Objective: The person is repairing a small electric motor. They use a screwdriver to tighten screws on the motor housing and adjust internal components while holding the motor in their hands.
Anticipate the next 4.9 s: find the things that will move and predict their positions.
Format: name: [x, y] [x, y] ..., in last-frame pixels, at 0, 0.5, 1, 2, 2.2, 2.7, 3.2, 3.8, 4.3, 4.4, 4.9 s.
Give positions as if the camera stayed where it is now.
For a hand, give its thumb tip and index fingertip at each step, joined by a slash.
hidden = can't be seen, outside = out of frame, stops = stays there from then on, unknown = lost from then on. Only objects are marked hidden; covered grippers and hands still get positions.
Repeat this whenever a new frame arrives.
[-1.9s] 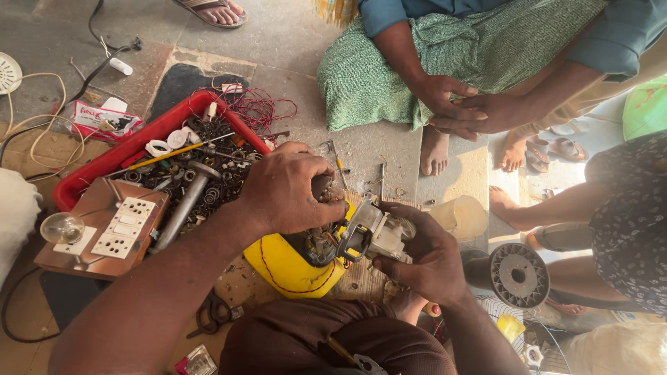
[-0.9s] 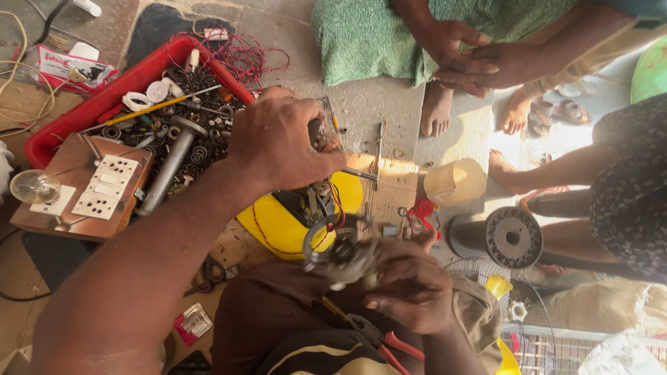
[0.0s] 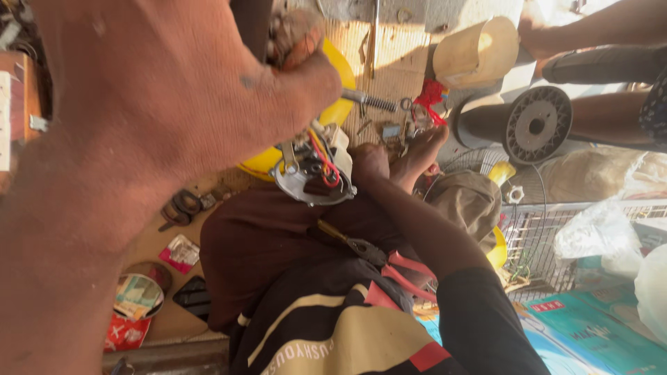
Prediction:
electric fan motor body: [276, 42] [282, 29] [266, 20] [269, 26] [273, 23] [276, 25] [278, 20] [277, 25] stops
left hand: [285, 62]/[237, 39] [297, 60]/[247, 20] [310, 49]/outside [317, 67]/outside [316, 66]/[256, 8] [314, 65]/[259, 1] [319, 69]/outside [317, 70]/[256, 1] [317, 72]/outside [317, 73]/[257, 1] [324, 78]/[259, 6]
right hand: [353, 158]/[347, 150] [352, 151]/[350, 144] [420, 130]/[429, 124] [381, 118]/[392, 96] [379, 118]/[387, 100] [377, 120]/[385, 101] [367, 114]/[374, 101] [345, 107]/[351, 91] [347, 111]/[351, 94] [344, 110]/[348, 92] [363, 113]/[372, 93]

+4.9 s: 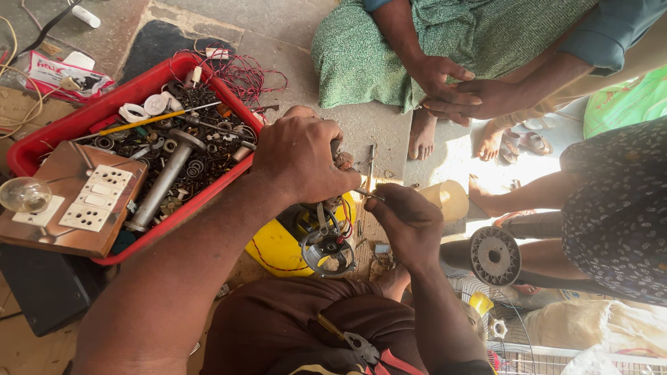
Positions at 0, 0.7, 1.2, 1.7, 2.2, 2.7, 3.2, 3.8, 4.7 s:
right hand: [371, 204]/[376, 194] [366, 201]/[368, 191] [359, 199]/[362, 189] [358, 198]/[363, 188] [351, 198]/[354, 182] [368, 207]/[372, 191] [352, 198]/[357, 183] [347, 197]/[349, 183] [332, 277]/[340, 230]

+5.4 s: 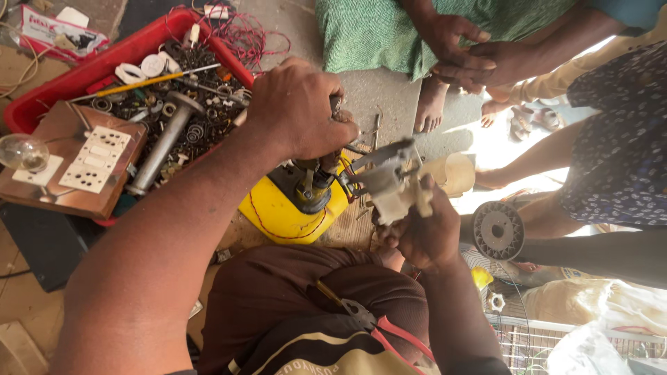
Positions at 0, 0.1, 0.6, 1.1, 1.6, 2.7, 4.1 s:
electric fan motor body: [333, 115] [334, 113] [334, 112] [335, 115] [334, 118] [339, 120] [314, 119]
metal motor end cover with white gearbox: [392, 182] [395, 175] [385, 177] [362, 176] [391, 177] [383, 166] [345, 147]
left hand: [345, 124]/[330, 98] [346, 124]/[330, 99] [347, 127]/[329, 99] [345, 124]/[329, 100] [346, 127]/[328, 101] [346, 129]/[328, 104] [343, 95]/[337, 97]
right hand: [434, 180]/[390, 189] [436, 171]/[389, 180] [434, 187]/[384, 194] [361, 198]/[368, 181] [388, 201]/[414, 157] [420, 162]/[406, 164] [319, 186]/[356, 114]

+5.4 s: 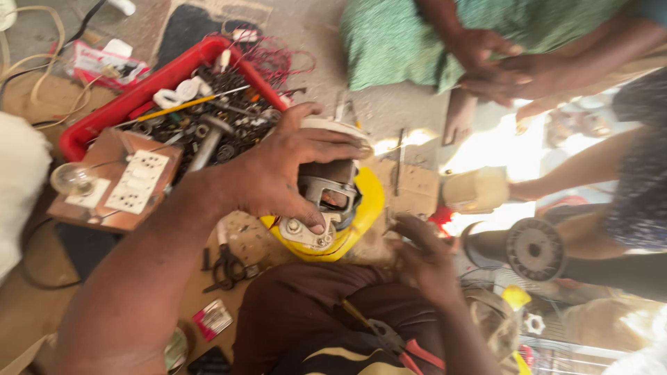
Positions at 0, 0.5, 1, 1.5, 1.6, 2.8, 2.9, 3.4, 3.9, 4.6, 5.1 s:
electric fan motor body: [329, 165] [331, 175] [347, 171] [338, 156] [338, 153] [327, 103] [325, 109] [337, 158] [335, 187] [335, 234] [338, 240]
metal motor end cover with white gearbox: [319, 213] [309, 216] [324, 202] [325, 200] [330, 198] [331, 160] [331, 164] [335, 206] [319, 233] [315, 284] [319, 290]
red-handled pliers: [401, 347] [401, 347] [399, 341] [405, 318] [414, 301] [414, 198] [377, 176] [411, 264] [391, 336] stops
yellow fan base with black neck: [328, 214] [328, 214] [328, 214] [328, 214] [328, 214] [328, 214] [328, 214] [328, 214] [328, 214] [328, 192] [324, 192]
left hand: [316, 231]/[361, 152] [303, 235]/[369, 176] [305, 221]/[369, 172] [317, 214]/[358, 145] [325, 211]/[357, 136] [342, 147]/[339, 92] [343, 148]/[342, 91] [343, 194]/[355, 139] [331, 235]/[367, 182] [322, 288]/[362, 245] [326, 295]/[367, 255]
right hand: [395, 249]/[399, 224] [445, 336]/[450, 337] [431, 370]/outside [444, 361]/[432, 345] [447, 353]/[435, 327] [391, 205]/[378, 199] [378, 213]/[368, 203] [436, 255]/[424, 262] [454, 218]/[443, 210] [374, 143]/[367, 143] [375, 152]/[358, 147]

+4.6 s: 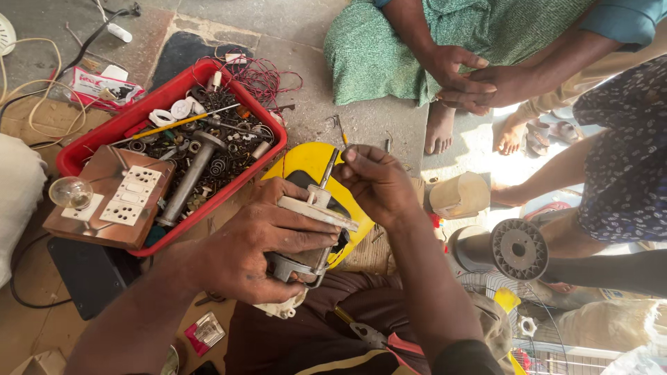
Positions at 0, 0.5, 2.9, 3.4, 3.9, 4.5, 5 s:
electric fan motor body: [307, 235] [310, 242] hidden [323, 162] [332, 162] [329, 167] [373, 138]
metal motor end cover with white gearbox: [289, 284] [293, 290] hidden [365, 157] [365, 157] [364, 158] [412, 134]
right hand: [349, 152]/[343, 151] [347, 159]/[332, 155] [481, 366]/[496, 367] [483, 256]/[488, 244] [381, 144]/[376, 121] [383, 151]/[379, 127] [421, 141]/[418, 120]

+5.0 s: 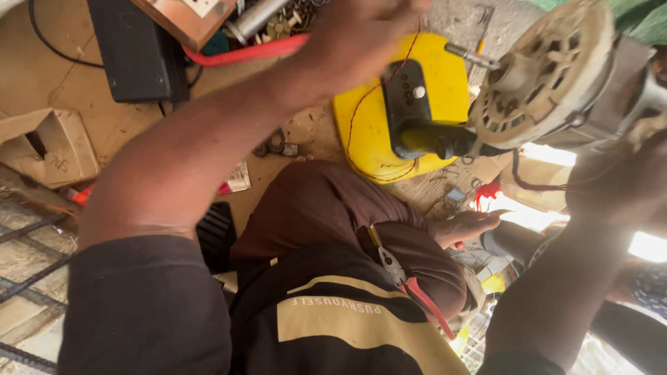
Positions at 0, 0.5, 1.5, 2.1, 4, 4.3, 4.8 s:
electric fan motor body: [578, 83] [408, 92] [588, 97] [598, 92] [598, 90] [578, 79] [571, 85]
metal motor end cover with white gearbox: [644, 109] [622, 125] [561, 167] [564, 165] [598, 147] [592, 131] [597, 132]
long thin metal bolt: hidden hidden hidden [555, 140] [507, 198] [519, 167] hidden
left hand: [421, 8]/[414, 26] outside [572, 173]/[630, 101] [569, 168]/outside [633, 153]/[612, 76] [533, 168]/[640, 35] [487, 167]/[621, 36]
right hand: [654, 127]/outside [478, 189]/[487, 171] [570, 204]/[575, 194] [553, 176]/[565, 167] [508, 208]/[522, 189] [507, 191]/[508, 173] [483, 156]/[495, 142]

